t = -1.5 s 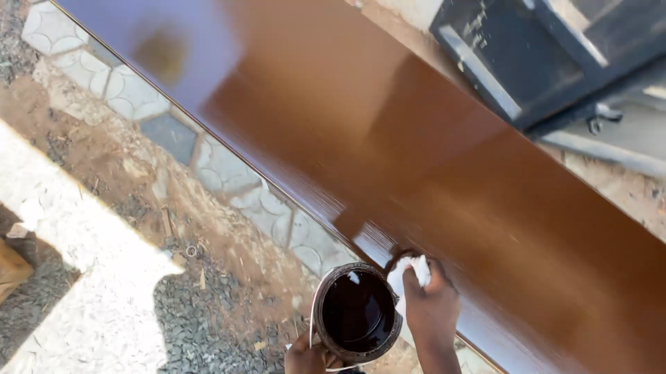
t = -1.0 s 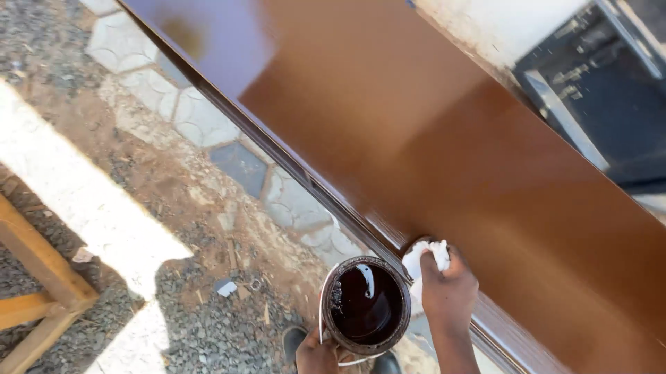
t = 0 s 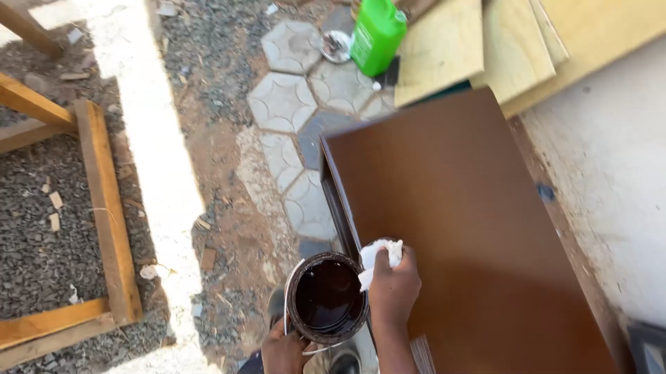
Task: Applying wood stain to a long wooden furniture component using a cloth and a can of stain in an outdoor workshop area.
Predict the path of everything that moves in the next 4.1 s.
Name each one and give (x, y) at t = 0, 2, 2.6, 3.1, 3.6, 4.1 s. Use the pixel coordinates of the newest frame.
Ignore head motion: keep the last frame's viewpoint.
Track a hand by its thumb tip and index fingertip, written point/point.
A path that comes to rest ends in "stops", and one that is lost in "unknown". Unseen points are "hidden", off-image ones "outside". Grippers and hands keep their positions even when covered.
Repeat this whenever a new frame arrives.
red can of wood stain: (327, 298) outside hidden hidden hidden hidden
left hand: (297, 331)/(296, 310) outside unknown

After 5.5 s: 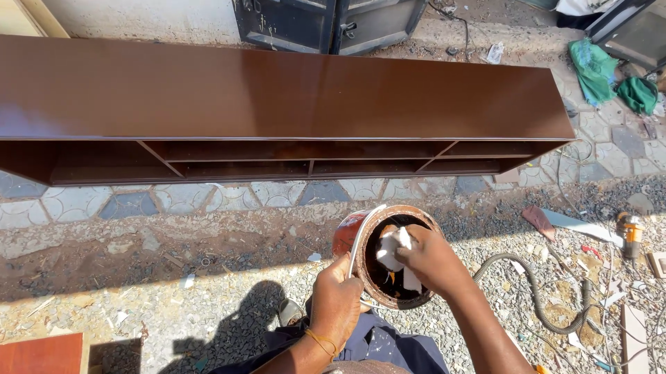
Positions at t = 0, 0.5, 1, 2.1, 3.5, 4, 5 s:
red can of wood stain: (391, 256) (420, 229) (453, 198) (505, 166) (564, 158) (565, 156) (533, 151)
white staining cloth: (394, 249) (402, 228) (454, 205) (489, 184) (575, 153) (584, 123) (519, 122)
left hand: (358, 282)/(373, 247) (389, 253)/(403, 229) (428, 220)/(436, 195) (476, 175)/(485, 163) (553, 157)/(537, 155) (554, 156)/(544, 156) (520, 156)/(521, 152)
right hand: (399, 250)/(396, 254) (405, 234)/(403, 238) (454, 195)/(456, 204) (497, 178)/(490, 182) (576, 148)/(570, 151) (586, 123)/(587, 128) (521, 121)/(527, 124)

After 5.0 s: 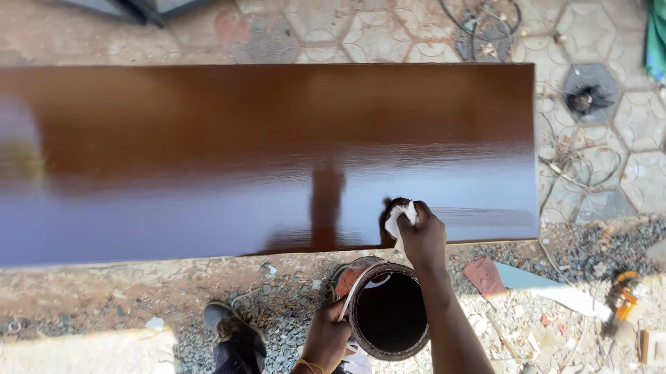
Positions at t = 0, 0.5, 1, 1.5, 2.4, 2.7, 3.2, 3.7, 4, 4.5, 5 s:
red can of wood stain: (388, 310) (252, 329) (67, 364) outside outside outside outside outside outside outside outside
white staining cloth: (400, 217) (267, 223) (137, 225) outside outside outside outside outside outside outside outside
left hand: (352, 326)/(370, 304) (206, 361)/(236, 328) outside/(51, 363) outside outside outside outside outside outside outside outside
right hand: (404, 217)/(415, 225) (269, 219)/(279, 221) (131, 218)/(147, 212) outside/(3, 197) outside outside outside outside outside outside outside

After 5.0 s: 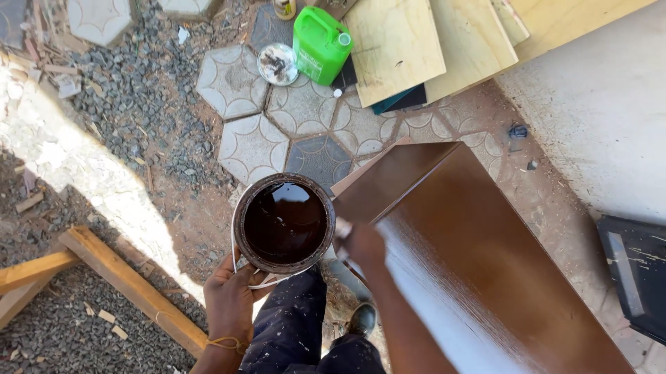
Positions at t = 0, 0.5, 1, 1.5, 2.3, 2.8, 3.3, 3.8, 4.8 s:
red can of wood stain: (284, 223) (306, 275) outside outside outside outside outside outside outside
white staining cloth: (341, 235) (372, 356) outside outside outside outside outside outside outside
left hand: (254, 271)/(241, 243) (267, 331)/(265, 283) outside outside outside outside outside outside outside
right hand: (347, 240)/(348, 237) (374, 353)/(379, 338) outside outside outside outside outside outside outside

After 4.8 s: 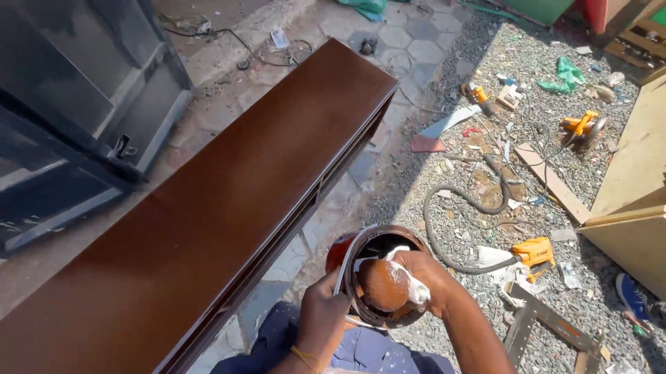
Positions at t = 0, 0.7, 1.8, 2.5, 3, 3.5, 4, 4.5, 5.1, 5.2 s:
red can of wood stain: (383, 275) (415, 122) (383, 71) (343, 101) (304, 149) (257, 197) (180, 269) outside outside outside
white staining cloth: (393, 282) (431, 121) (389, 63) (360, 96) (330, 127) (291, 165) (234, 216) (187, 273) outside outside
left hand: (350, 295)/(368, 262) (399, 133)/(395, 124) (383, 79)/(365, 91) (355, 115)/(332, 124) (322, 170)/(299, 177) (282, 222)/(256, 228) (197, 296)/(182, 307) outside outside outside
right hand: (394, 268)/(398, 273) (430, 113)/(426, 118) (389, 60)/(393, 62) (359, 92)/(364, 93) (329, 123)/(335, 122) (287, 160)/(293, 158) (230, 212)/(236, 211) (178, 271)/(184, 266) outside outside

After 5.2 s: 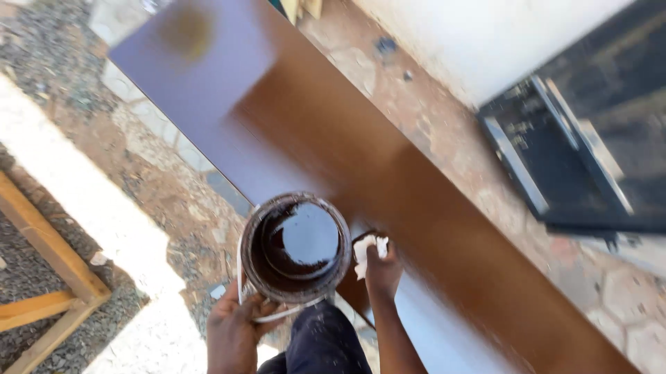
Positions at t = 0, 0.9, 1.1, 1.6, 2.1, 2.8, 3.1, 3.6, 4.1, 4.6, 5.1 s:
red can of wood stain: (296, 248) (98, 92) (67, 62) (22, 0) outside outside outside outside outside outside outside
white staining cloth: (368, 251) (213, 100) (189, 77) (122, 14) (77, 26) (72, 10) (145, 26) (161, 23) outside outside outside
left hand: (259, 295)/(246, 264) (55, 129)/(50, 137) (17, 94)/(11, 108) outside outside outside outside outside outside outside outside
right hand: (374, 243)/(375, 238) (214, 91)/(220, 99) (184, 64)/(207, 72) (113, 13)/(124, 19) (84, 13)/(93, 18) (80, 5)/(80, 12) (145, 22)/(158, 35) (157, 16)/(170, 30) outside outside outside

